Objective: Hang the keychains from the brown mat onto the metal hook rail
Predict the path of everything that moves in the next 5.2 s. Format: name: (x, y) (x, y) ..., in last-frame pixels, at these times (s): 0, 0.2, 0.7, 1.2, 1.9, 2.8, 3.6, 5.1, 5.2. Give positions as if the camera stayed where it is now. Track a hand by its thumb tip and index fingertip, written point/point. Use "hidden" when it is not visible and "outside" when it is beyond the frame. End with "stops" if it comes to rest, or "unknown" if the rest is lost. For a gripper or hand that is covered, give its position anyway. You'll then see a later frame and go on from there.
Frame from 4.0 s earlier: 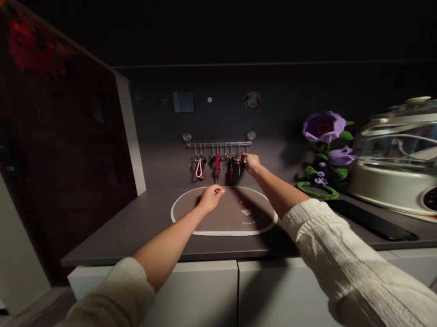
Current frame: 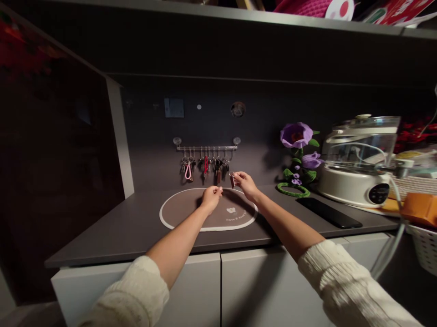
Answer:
red tag keychain: (232, 181) (237, 167) (235, 158) (236, 162) (231, 163) (231, 163) (233, 160) hidden (229, 147)
pink loop keychain: (188, 171) (188, 171) (188, 171) (188, 171) (188, 171) (188, 171) (189, 173) (204, 147) (205, 146)
black keys with brown leather fob: (218, 169) (218, 169) (218, 169) (218, 169) (218, 169) (218, 169) (218, 169) hidden (216, 146)
left hand: (222, 187)/(223, 192) (223, 190)/(224, 196) (223, 191)/(224, 196) (223, 190)/(223, 196) (218, 201)/(213, 188) (200, 222)/(181, 187) (196, 163)/(188, 159) (196, 145)/(201, 140) (196, 142)/(201, 138)
right hand: (233, 174)/(234, 177) (237, 161)/(237, 165) (237, 155)/(235, 155) (237, 158)/(236, 158) (231, 184)/(231, 181) (222, 215)/(231, 182) (228, 159)/(233, 158) unknown

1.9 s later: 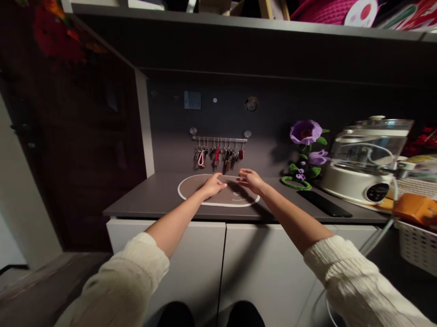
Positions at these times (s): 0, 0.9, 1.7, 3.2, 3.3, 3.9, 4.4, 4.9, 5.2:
red tag keychain: (241, 154) (241, 154) (243, 152) hidden (240, 140) (242, 158) (244, 174) (247, 182) (245, 181)
brown and gold strap keychain: (196, 155) (196, 155) hidden hidden hidden hidden (192, 186) (190, 187) (188, 188)
pink loop keychain: (201, 158) (201, 158) (202, 160) (217, 138) (219, 137) (213, 167) (207, 185) stops
red strap keychain: (217, 154) (217, 154) (217, 154) hidden hidden (216, 175) (206, 187) stops
black keys with brown leather fob: (228, 159) (228, 159) (228, 159) hidden (228, 138) (231, 162) (234, 186) stops
left hand: (227, 185)/(223, 175) (212, 198)/(197, 170) (209, 152)/(202, 149) (210, 136)/(215, 132) (210, 134)/(215, 130) (208, 162)/(213, 159) (199, 177)/(198, 176) (194, 176)/(191, 174) (192, 171)/(188, 174)
right hand: (240, 172)/(239, 170) (230, 195)/(240, 170) (238, 151)/(242, 150) unknown

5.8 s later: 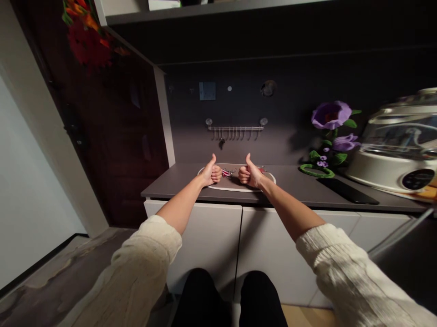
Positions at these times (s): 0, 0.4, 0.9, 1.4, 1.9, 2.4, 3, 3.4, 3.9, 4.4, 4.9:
dark key bunch: (222, 144) (222, 144) (222, 144) (222, 143) (224, 140) (227, 170) stops
left hand: (214, 153)/(212, 170) (213, 154)/(211, 171) (221, 153)/(215, 162) (210, 156)/(210, 160) (211, 159)/(211, 161) (217, 162)/(215, 157) (206, 151)/(204, 168) (208, 146)/(207, 162) (210, 159)/(210, 159) (212, 169)/(209, 170) (209, 170)/(209, 170)
right hand: (248, 153)/(248, 171) (249, 156)/(250, 173) (235, 148)/(237, 162) (224, 144)/(228, 143) (224, 135)/(225, 134) (233, 164)/(234, 162) (250, 154)/(252, 171) (246, 147)/(248, 164) (221, 157)/(220, 155) (217, 166)/(216, 167) (217, 167)/(216, 169)

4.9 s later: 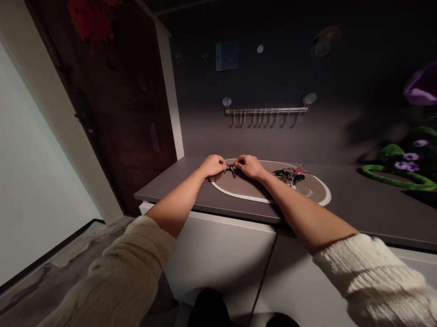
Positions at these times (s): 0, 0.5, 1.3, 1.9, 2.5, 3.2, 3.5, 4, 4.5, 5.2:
brown and gold strap keychain: (218, 175) (217, 173) (220, 169) (221, 169) (223, 167) (228, 135) (226, 134) (226, 137) stops
left hand: (225, 167)/(225, 168) (224, 161)/(226, 163) (228, 156)/(231, 153) (232, 152)/(231, 154) (232, 148)/(231, 151) (223, 148)/(226, 153) (223, 148)/(225, 153) (223, 148)/(225, 153) (223, 149)/(225, 153) (225, 158)/(228, 158)
right hand: (236, 164)/(234, 166) (235, 163)/(232, 164) (234, 152)/(233, 155) (234, 150)/(235, 154) (234, 149)/(237, 151) (237, 123)/(237, 124) (237, 120)/(236, 119) (236, 124)/(235, 124) unknown

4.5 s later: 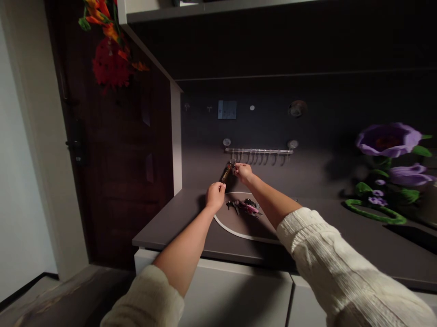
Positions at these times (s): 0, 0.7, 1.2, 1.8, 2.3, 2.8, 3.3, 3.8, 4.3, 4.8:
small black-headed key set: (231, 203) (231, 203) (231, 203) (231, 205) (230, 203) (233, 198) (235, 198) (237, 197) (244, 183) (240, 165)
left hand: (224, 185)/(226, 188) (227, 193)/(229, 193) (229, 198)/(226, 202) (228, 198)/(227, 201) (229, 193)/(229, 195) (233, 189)/(230, 192) (235, 190)/(231, 192) (233, 189)/(232, 190) (231, 193)/(232, 196) (232, 195)/(232, 197)

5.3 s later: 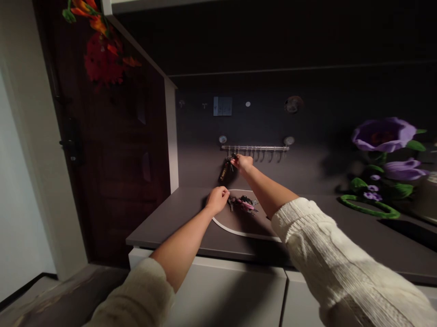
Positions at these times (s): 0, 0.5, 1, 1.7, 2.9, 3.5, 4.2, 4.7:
pink loop keychain: (246, 204) (246, 204) (246, 204) (246, 204) (236, 206) (239, 202) (244, 204) (247, 205)
left hand: (228, 192)/(229, 195) (227, 192)/(229, 195) (226, 191)/(227, 194) (227, 196)/(228, 196) (229, 196)/(230, 198) (230, 187)/(230, 189) (237, 186)/(234, 187) (236, 186)/(233, 186)
right hand: (236, 154)/(236, 155) (235, 159)/(237, 159) (238, 166)/(240, 165) (244, 193)/(242, 193) (238, 200)/(237, 200) (240, 193)/(237, 193) (239, 192)/(238, 194) (243, 186)/(241, 188)

